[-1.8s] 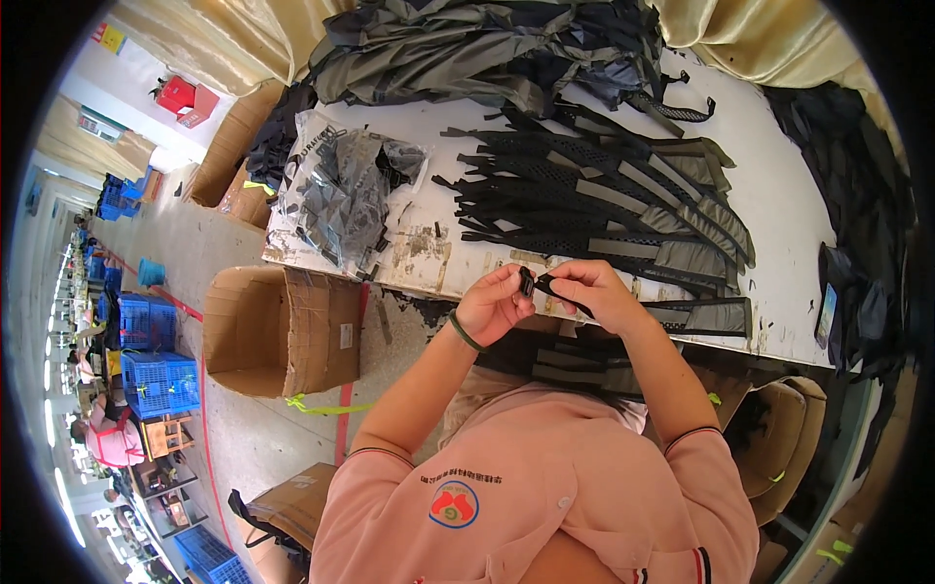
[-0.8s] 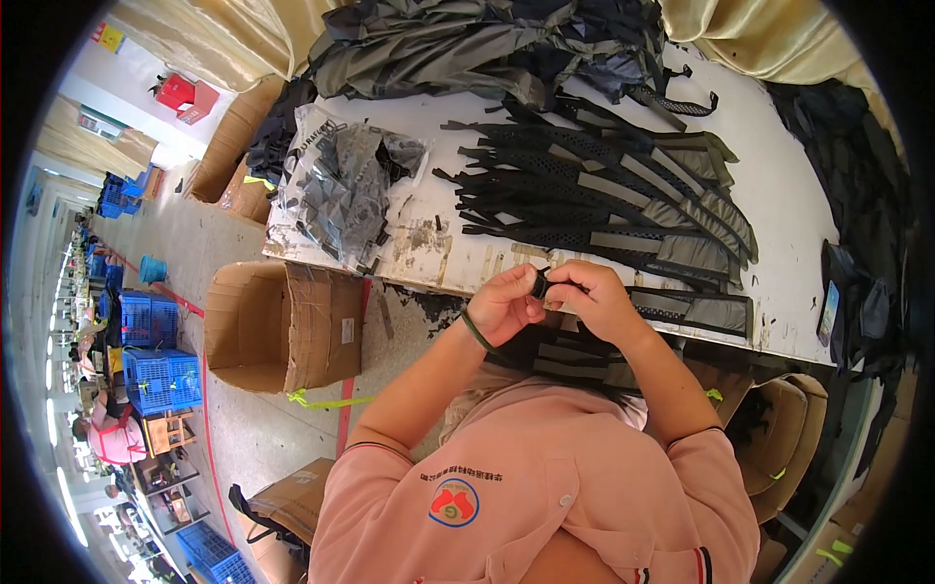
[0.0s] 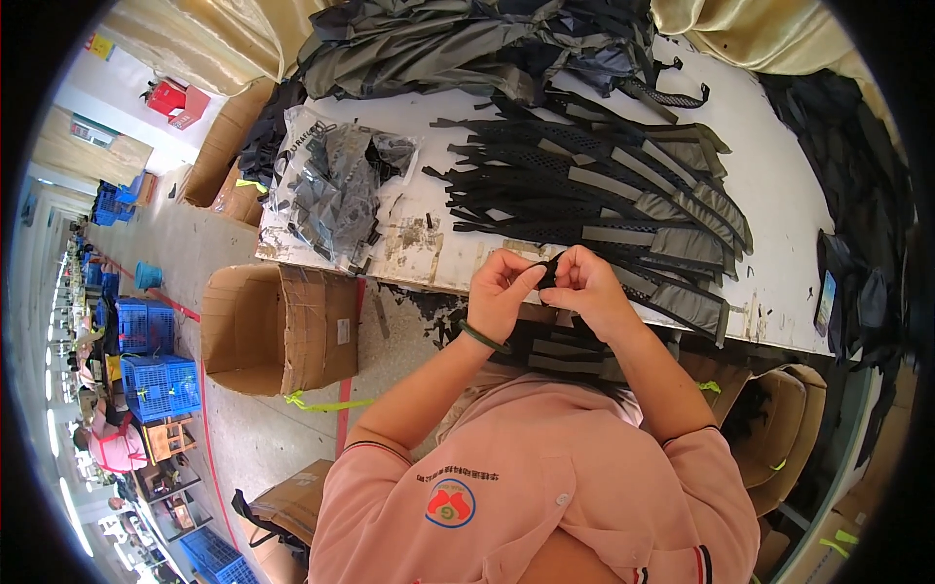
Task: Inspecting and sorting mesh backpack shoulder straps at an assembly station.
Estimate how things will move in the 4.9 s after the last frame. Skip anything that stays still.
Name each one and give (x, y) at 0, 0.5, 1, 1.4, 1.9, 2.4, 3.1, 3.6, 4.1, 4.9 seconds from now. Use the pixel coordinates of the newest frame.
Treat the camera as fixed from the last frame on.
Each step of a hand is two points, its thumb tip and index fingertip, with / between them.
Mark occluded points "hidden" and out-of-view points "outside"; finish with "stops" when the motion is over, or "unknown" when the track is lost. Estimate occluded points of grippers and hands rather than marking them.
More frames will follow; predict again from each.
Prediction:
grey and black mesh shoulder strap: (643, 286) (644, 290) (640, 318) (619, 324) (582, 339) stops
grey and black mesh shoulder strap: (608, 234) (608, 234) (608, 234) (608, 234) (606, 257) (635, 287) (638, 290) (659, 300) (661, 304) (657, 308)
black plastic buckle: (545, 276) (545, 280) (518, 320) (518, 336) (476, 334) (476, 334) (476, 334) hidden hidden hidden
black plastic buckle: hidden hidden hidden hidden hidden hidden (382, 183) (509, 263) (531, 276) (539, 284)
left hand: (538, 271)/(530, 270) (546, 305)/(542, 285) (520, 327)/(518, 316) (521, 349)/(521, 328) (508, 256)/(507, 244) (521, 286)/(518, 294) (387, 192)/(381, 180) (494, 251)/(504, 258) (522, 255)/(534, 267) (532, 262)/(542, 273)
right hand: (545, 296)/(562, 276) (560, 280)/(563, 273) (552, 280)/(548, 284) (558, 270)/(557, 267) (615, 260)/(621, 248) (541, 290)/(537, 268) (530, 278)/(527, 270) (545, 270)/(539, 263) (551, 290)/(543, 282) (551, 294)/(550, 284)

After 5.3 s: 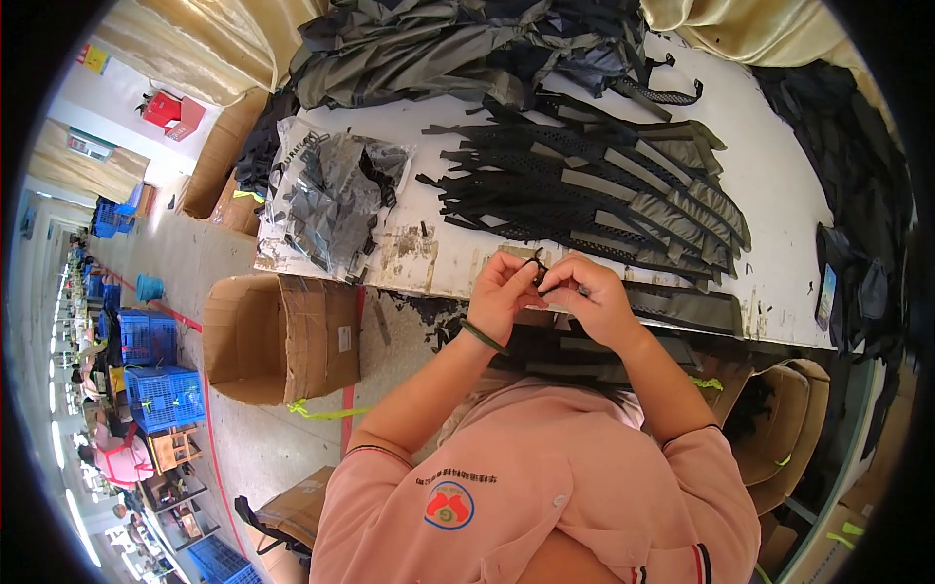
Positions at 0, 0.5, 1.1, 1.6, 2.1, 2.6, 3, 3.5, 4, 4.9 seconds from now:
grey and black mesh shoulder strap: (649, 301) (648, 292) (655, 312) (598, 341) stops
grey and black mesh shoulder strap: (631, 164) (631, 164) (631, 164) (624, 164) (627, 262) (641, 279) (631, 287) (630, 290) (645, 293) (654, 302)
black plastic buckle: (536, 273) (553, 277) (534, 322) hidden hidden hidden hidden (470, 340) (470, 340) hidden
black plastic buckle: hidden hidden hidden hidden hidden hidden hidden hidden (391, 196) (526, 275)
left hand: (530, 267)/(526, 272) (550, 298)/(543, 285) (539, 340)/(534, 324) (529, 291)/(538, 283) (548, 226)/(555, 219) (515, 267)/(510, 264) (495, 278)/(493, 272) (397, 197)/(381, 190) (385, 199)/(385, 197) (515, 262)/(529, 271)
right hand: (551, 294)/(550, 285) (548, 295)/(567, 279) (571, 265)/(572, 264) (661, 177)/(668, 163) (668, 292)/(674, 274) (547, 284)/(547, 256) (531, 287)/(528, 278) (515, 284)/(513, 278) (520, 274)/(517, 270) (547, 289)/(542, 280)

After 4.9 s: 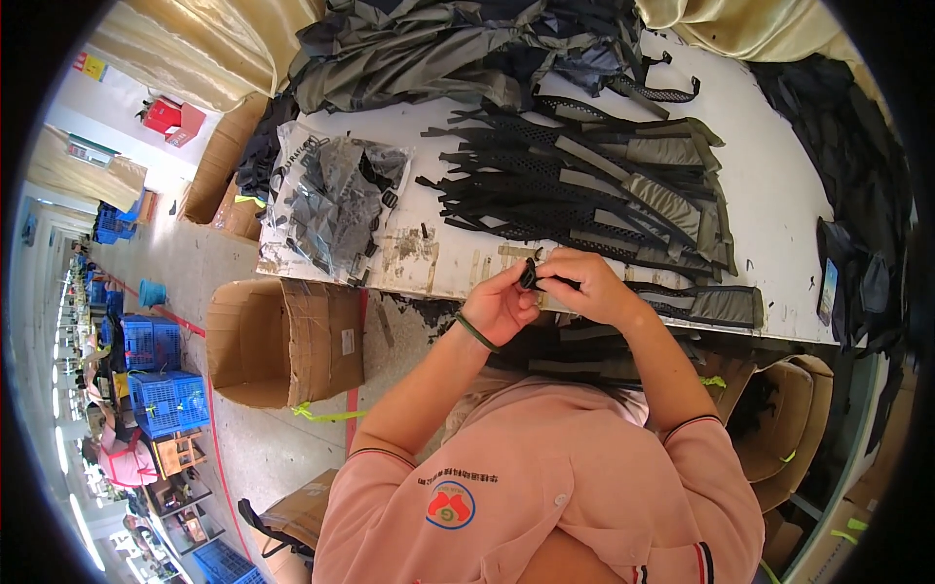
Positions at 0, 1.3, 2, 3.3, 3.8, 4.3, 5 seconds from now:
grey and black mesh shoulder strap: (654, 299) (653, 313) (644, 297) (645, 298) (647, 304) (586, 339) (586, 339)
grey and black mesh shoulder strap: (602, 165) (602, 165) (602, 165) (602, 165) (602, 165) (607, 165) (629, 284)
black plastic buckle: (527, 274) (533, 277) (539, 276) (544, 286) (548, 312) (468, 346) (468, 346)
left hand: (516, 262)/(530, 271) (522, 265)/(539, 277) (532, 263)/(526, 263) (549, 307)/(541, 288) (542, 321)/(540, 311) (466, 314)/(453, 294) (492, 247)/(489, 248)
right hand: (548, 288)/(543, 279) (547, 290)/(545, 279) (545, 296)/(559, 277) (558, 278)/(553, 273) (543, 290)/(539, 289) (645, 198)/(642, 179) (684, 303)/(677, 281)

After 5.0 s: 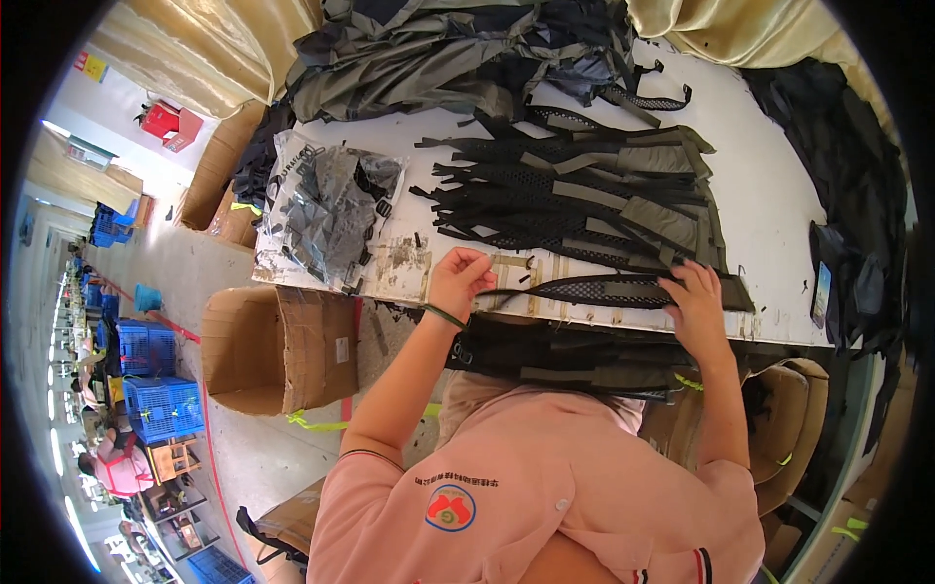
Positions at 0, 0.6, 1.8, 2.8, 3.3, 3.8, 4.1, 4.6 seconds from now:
grey and black mesh shoulder strap: (621, 291) (598, 294) (610, 302) (640, 316) (638, 314) (629, 305) stops
black plastic buckle: hidden hidden (386, 202) (519, 284) (524, 286) (528, 283) (537, 284) (539, 297)
left hand: (485, 256)/(481, 256) (484, 301)/(482, 287) (402, 211)/(378, 202) (506, 269)/(515, 276) (512, 271)/(516, 279) (519, 267)/(516, 270) (530, 284)/(522, 278) (535, 310)/(534, 295)
right hand: (676, 309)/(669, 287) (550, 298)/(544, 270) (493, 292)/(491, 285) (534, 295)/(528, 292) (536, 295)/(531, 286) (537, 303)/(540, 287) (538, 298)/(554, 281) (543, 287)/(543, 284)

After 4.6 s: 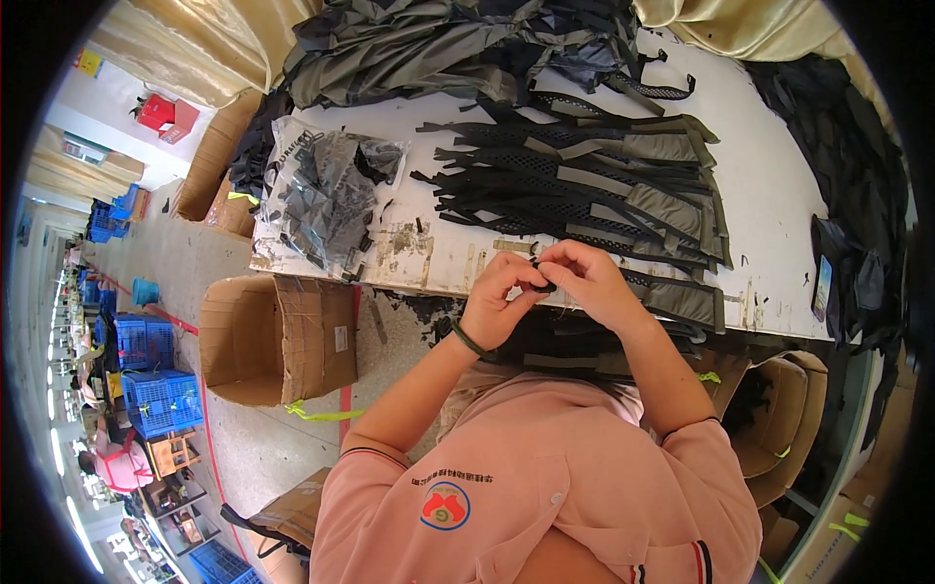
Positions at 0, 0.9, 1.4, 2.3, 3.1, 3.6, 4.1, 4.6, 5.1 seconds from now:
grey and black mesh shoulder strap: (640, 288) (651, 315) stops
grey and black mesh shoulder strap: (599, 235) (607, 254) (635, 277) (635, 281) (655, 290) stops
black plastic buckle: (542, 283) (466, 344) (466, 344) (466, 344) hidden hidden hidden hidden hidden
black plastic buckle: hidden hidden hidden (370, 217) (520, 269) (529, 261) (531, 264) stops
left hand: (538, 296)/(538, 281) (495, 201)/(510, 201) (503, 257)/(500, 257) (374, 222)/(370, 220) (516, 266)/(511, 251) (525, 278)/(521, 261) (520, 277)/(523, 267) (524, 281)/(520, 267) (525, 285)/(527, 271)
right hand: (548, 273)/(547, 270) (663, 279)/(656, 271) (546, 281)/(544, 243) (531, 274)/(529, 269) (532, 277)/(532, 284) (540, 269)/(533, 272) (539, 272)/(536, 275) (541, 272)/(533, 273) (549, 273)/(540, 272)

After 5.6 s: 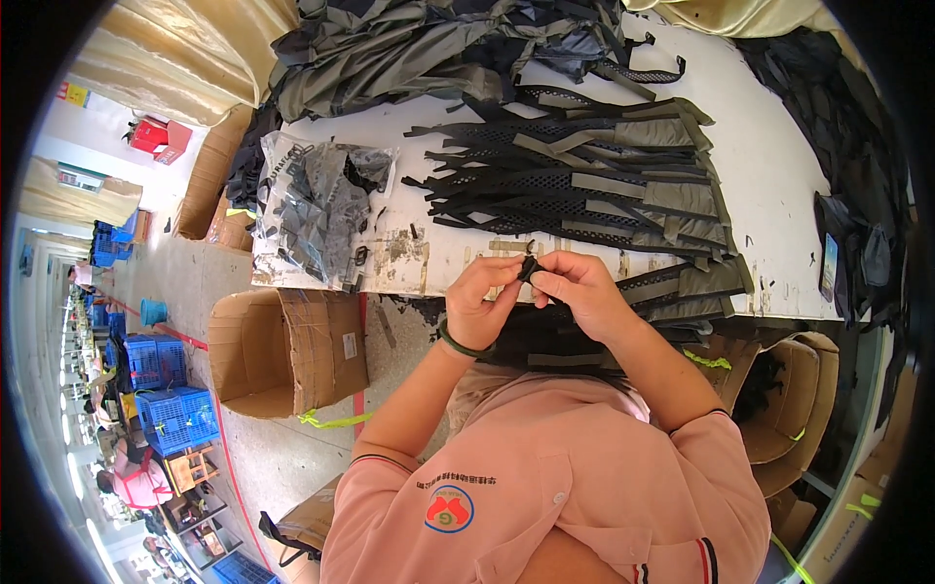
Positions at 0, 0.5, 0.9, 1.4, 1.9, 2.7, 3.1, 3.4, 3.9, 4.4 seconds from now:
grey and black mesh shoulder strap: (650, 285) (647, 279) (642, 275) (635, 271) (633, 270) (626, 266) (610, 270) (635, 269) (619, 266) (650, 271)
black plastic buckle: (527, 269) (521, 268) (533, 271) (546, 276) (546, 290) (532, 279) (542, 271) (550, 265) (551, 276) (552, 289)
left hand: (517, 282)/(517, 274) (503, 271)/(506, 267) (526, 263)/(522, 265) (541, 293)/(535, 279) (550, 317)/(546, 288) (536, 296)/(518, 280) (533, 286)/(523, 274) (547, 287)/(537, 275) (537, 292)/(530, 277) (545, 305)/(542, 294)
right hand: (539, 280)/(532, 279) (541, 293)/(531, 287) (544, 298)/(545, 288) (545, 296)/(563, 278) (546, 300)/(565, 280) (551, 297)/(555, 289) (542, 301)/(548, 288) (562, 277)/(568, 275) (555, 282)/(555, 275) (563, 285)/(562, 276)

